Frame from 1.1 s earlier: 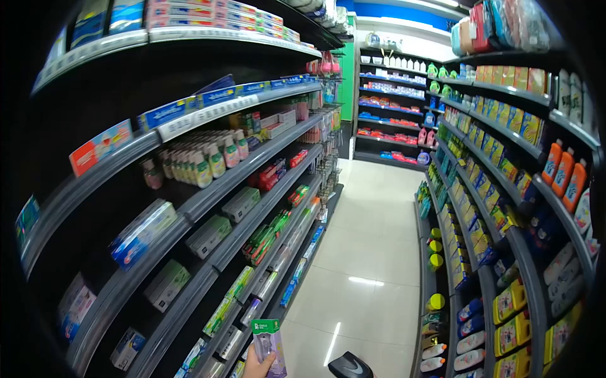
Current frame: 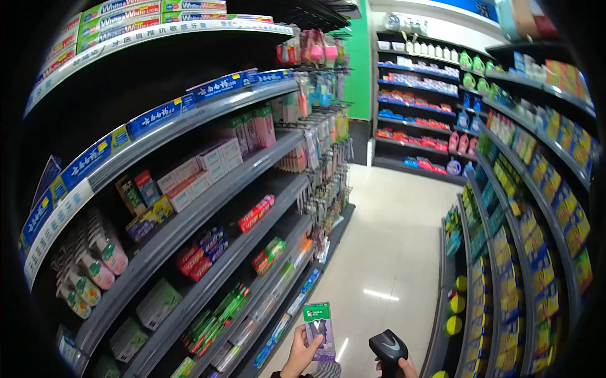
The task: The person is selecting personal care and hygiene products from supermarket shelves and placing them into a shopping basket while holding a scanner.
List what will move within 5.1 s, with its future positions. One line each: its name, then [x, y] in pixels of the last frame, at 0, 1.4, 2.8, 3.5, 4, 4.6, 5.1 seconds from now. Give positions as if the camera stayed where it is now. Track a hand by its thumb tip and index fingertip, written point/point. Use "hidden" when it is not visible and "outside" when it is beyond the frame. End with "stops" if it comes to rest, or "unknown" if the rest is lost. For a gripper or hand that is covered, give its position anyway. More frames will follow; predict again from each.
green and purple Darlie toothpaste box: [319, 332] [262, 131] [261, 134] [261, 134] hidden hidden hidden
black handheld barcode scanner: [389, 349] [321, 179] [319, 184] [320, 198] [342, 283] outside hidden
left hand: [321, 334]/[313, 323] [272, 136]/[260, 130] [282, 142]/[275, 136] [285, 165]/[280, 157] [380, 316]/[373, 318] outside unknown
right hand: [403, 359]/[387, 350] [330, 174]/[315, 181] [326, 178]/[311, 186] [326, 191]/[314, 202] [350, 274]/[351, 287] outside unknown

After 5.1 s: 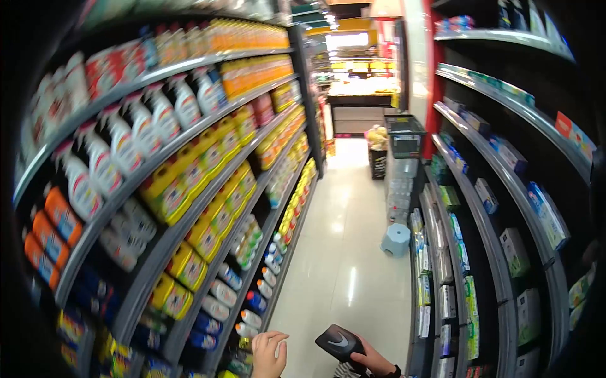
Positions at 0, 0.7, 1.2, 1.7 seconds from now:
black handheld barcode scanner: [341, 344] [399, 215] [371, 153] [377, 132]
left hand: [286, 344]/[288, 337] [350, 196]/[352, 193] [333, 154]/[335, 152] [351, 128]/[352, 128]
right hand: [349, 356]/[344, 335] [401, 216]/[398, 222] [370, 153]/[373, 155] [375, 131]/[378, 133]

